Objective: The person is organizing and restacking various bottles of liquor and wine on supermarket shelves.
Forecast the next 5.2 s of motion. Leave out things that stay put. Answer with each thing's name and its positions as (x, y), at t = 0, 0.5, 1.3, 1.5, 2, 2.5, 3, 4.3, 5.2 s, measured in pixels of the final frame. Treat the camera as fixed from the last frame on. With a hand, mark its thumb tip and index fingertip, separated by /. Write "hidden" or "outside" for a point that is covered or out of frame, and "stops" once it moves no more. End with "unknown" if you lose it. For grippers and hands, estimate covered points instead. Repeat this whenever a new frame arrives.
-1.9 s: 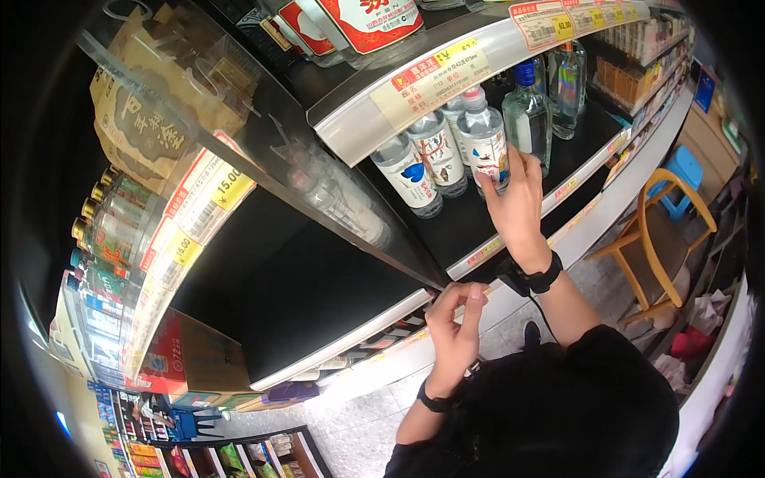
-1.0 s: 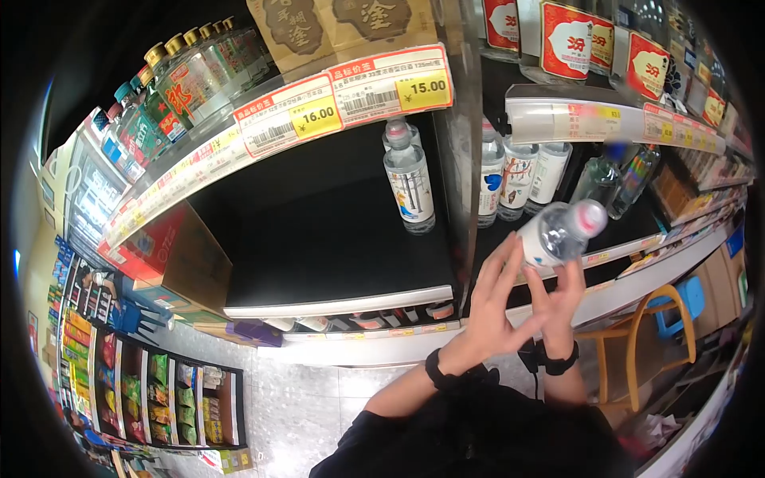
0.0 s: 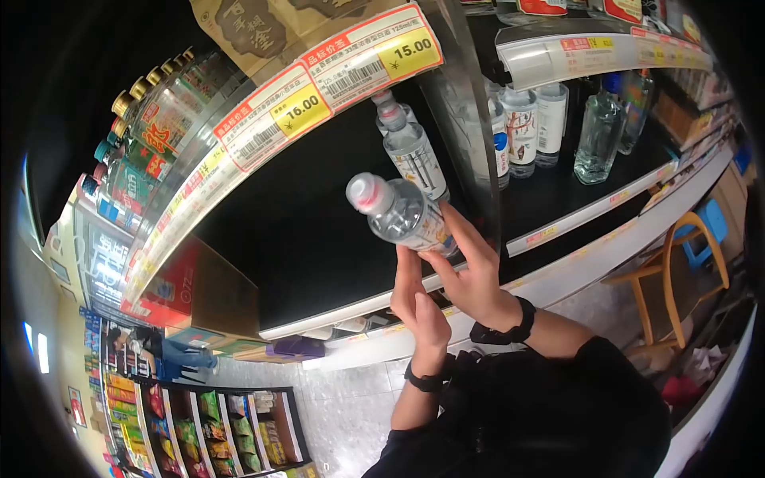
pink-capped water bottle with colorful animal label: (409, 217) (432, 202) (419, 169) (414, 158) (405, 138) stops
pink-capped water bottle with blue bird label: (497, 141) (497, 141) (497, 141) (497, 141) (497, 141) (497, 147) (521, 163) (425, 223) (432, 182)
left hand: (416, 287)/(401, 236) (423, 263)/(419, 224) (400, 223)/(415, 198) (396, 210)/(414, 189) (454, 245)/(464, 237) (489, 271)/(501, 262) (546, 286)/(524, 222) (440, 266)/(401, 237) (447, 222)/(423, 198)
right hand: (429, 249)/(446, 203) (436, 269)/(480, 207) (419, 237)/(447, 189) (413, 221)/(439, 176) (531, 164)/(536, 146) (473, 99)/(486, 96) (503, 134)/(517, 123) (426, 288)/(455, 194) (429, 277)/(460, 213)

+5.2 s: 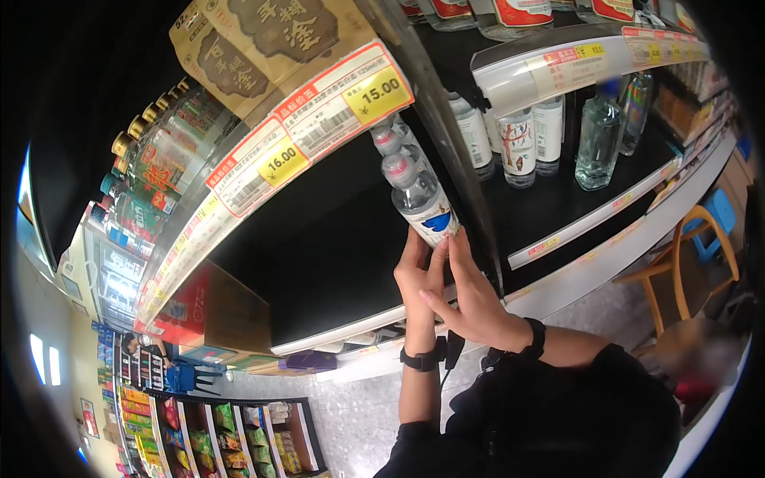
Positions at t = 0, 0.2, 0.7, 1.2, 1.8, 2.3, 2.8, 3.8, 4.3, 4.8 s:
pink-capped water bottle with red tree label: (516, 143) (516, 143) (514, 138) (511, 139) (541, 177) (582, 284) (364, 308) (375, 242) (372, 212) (369, 199)
left hand: (444, 242)/(420, 218) (437, 253)/(413, 235) (520, 298)/(515, 295) (526, 299)/(521, 296) (539, 289)/(534, 283) (557, 331)/(519, 305) (386, 329)/(368, 313) (364, 292)/(382, 268) (345, 259)/(381, 235) (345, 276)/(371, 267)
right hand: (427, 298)/(454, 234) (484, 308)/(477, 294) (509, 164)/(536, 146) (512, 166)/(535, 159) (524, 211)/(541, 180) (554, 356)/(545, 272) (360, 340)/(358, 270) (386, 323)/(409, 268) (384, 274)/(405, 236) (441, 324)/(437, 301)

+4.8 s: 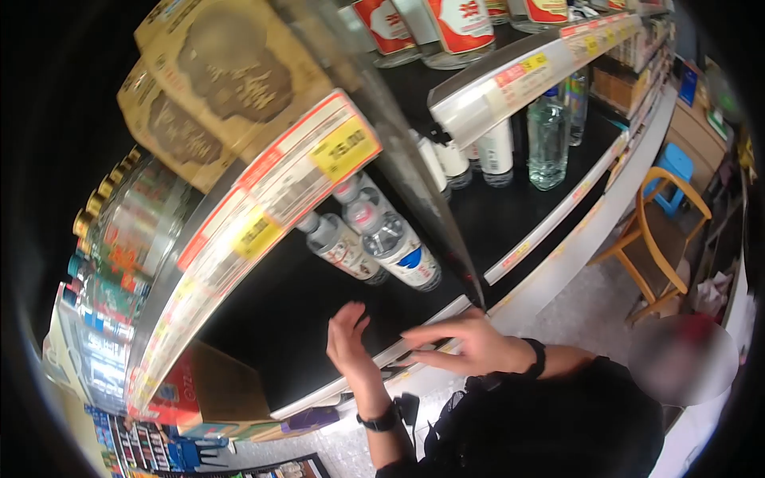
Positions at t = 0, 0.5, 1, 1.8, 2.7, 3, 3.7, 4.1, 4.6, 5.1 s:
pink-capped water bottle with white and green text label: (495, 148) (495, 148) (485, 143) (481, 170) (589, 239) (517, 357) (351, 302) (347, 307) (340, 268) (345, 249)
left hand: (327, 332)/(350, 317) (413, 339)/(445, 335) (404, 358)/(436, 345) (423, 352)/(446, 345) (412, 360)/(430, 341) (391, 418)/(418, 366) (354, 357)/(355, 313) (350, 367)/(356, 330) unknown
right hand: (436, 356)/(426, 336) (487, 174)/(517, 144) (486, 159)/(507, 138) (478, 186)/(509, 166) (575, 260)/(596, 222) (467, 385)/(449, 328) (367, 337)/(369, 283) (382, 356)/(388, 302) (367, 338)/(380, 281) (351, 307)/(366, 256)

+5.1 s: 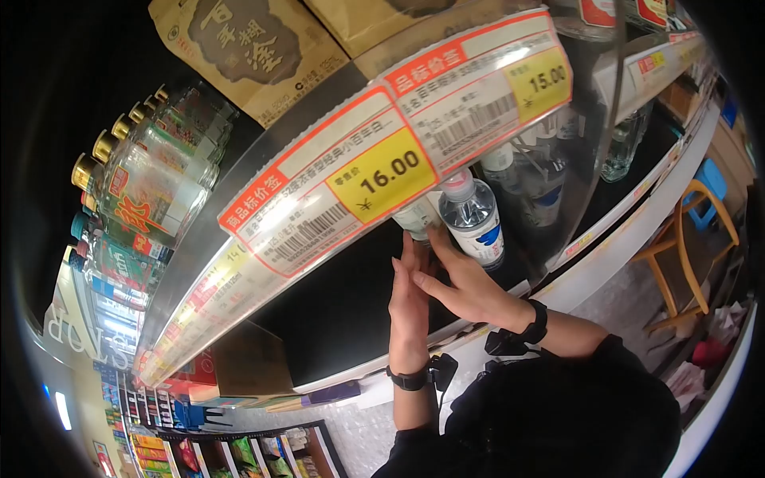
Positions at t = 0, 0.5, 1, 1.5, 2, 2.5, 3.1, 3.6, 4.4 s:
pink-capped water bottle with white and green text label: (416, 213) (404, 201) stops
pink-capped water bottle with green floral label: hidden (509, 138) (509, 138) (518, 141) (526, 145) (553, 174) (626, 328) (428, 288) (422, 243)
left hand: (389, 258)/(412, 232) (455, 309)/(475, 310) (514, 324)/(524, 328) (506, 340)/(515, 345) (514, 331)/(525, 337) (546, 316)/(552, 322) (507, 365)/(507, 336) (409, 351)/(411, 291) (392, 310)/(420, 266)
right hand: (418, 279)/(437, 223) (612, 238)/(614, 235) (516, 170)/(535, 162) (481, 155)/(513, 147) (516, 176)/(542, 165) (543, 216)/(561, 185) (590, 356)/(622, 291) (432, 322)/(444, 262) (436, 337)/(459, 273)

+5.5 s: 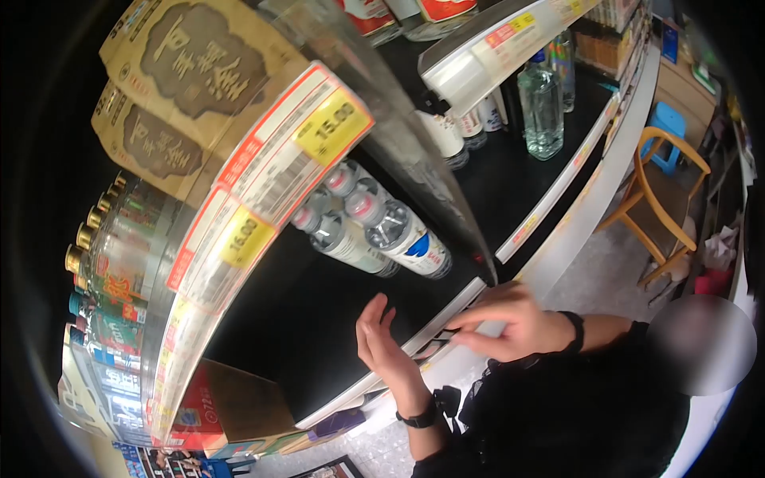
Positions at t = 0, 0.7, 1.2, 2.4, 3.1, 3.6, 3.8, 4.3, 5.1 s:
pink-capped water bottle with orange floral label: (445, 135) (452, 141) (457, 144) (355, 321) (355, 287) (360, 273) (363, 268) stops
left hand: (362, 325)/(381, 303) (397, 350)/(411, 339) (415, 344)/(430, 331) (396, 316)/(362, 308) (392, 290)/(353, 276) (397, 281)/(361, 271) (399, 282)/(362, 273) (393, 284)/(371, 280) (382, 290)/(359, 290)
right hand: (475, 308)/(472, 297) (398, 131)/(419, 109) (445, 156)/(454, 113) (354, 343)/(344, 289) (382, 326)/(374, 276) (412, 314)/(416, 265) (410, 316)/(413, 268) (483, 196)/(484, 182) (437, 108)/(456, 101)

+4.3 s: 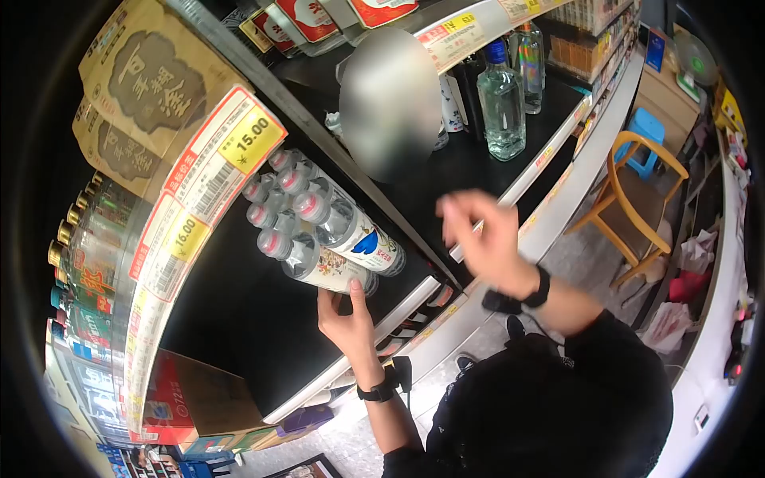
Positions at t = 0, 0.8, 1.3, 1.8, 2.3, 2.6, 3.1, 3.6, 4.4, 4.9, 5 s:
pink-capped water bottle with red patterned label: hidden hidden (427, 134) (443, 148) (498, 183) (547, 252) (359, 349) (295, 310) (273, 278) (293, 249) (291, 246)
left hand: (354, 279)/(334, 274) (343, 285)/(322, 284) (407, 334)/(397, 326) (505, 226)/(462, 195) (544, 282)/(484, 220) (508, 387)/(495, 336) (356, 396)/(312, 362) (303, 351)/(296, 327) (302, 293)/(277, 281) (290, 252)/(267, 248) (287, 246)/(266, 243)
right hand: (438, 195)/(441, 181) (406, 108)/(426, 100) (417, 147)/(445, 126) (435, 183)/(450, 137) (514, 215)/(521, 189) (591, 279)/(561, 198) (346, 374)/(335, 329) (300, 342)/(294, 297) (304, 345)/(299, 291) (301, 345)/(296, 303) (305, 343)/(301, 304)

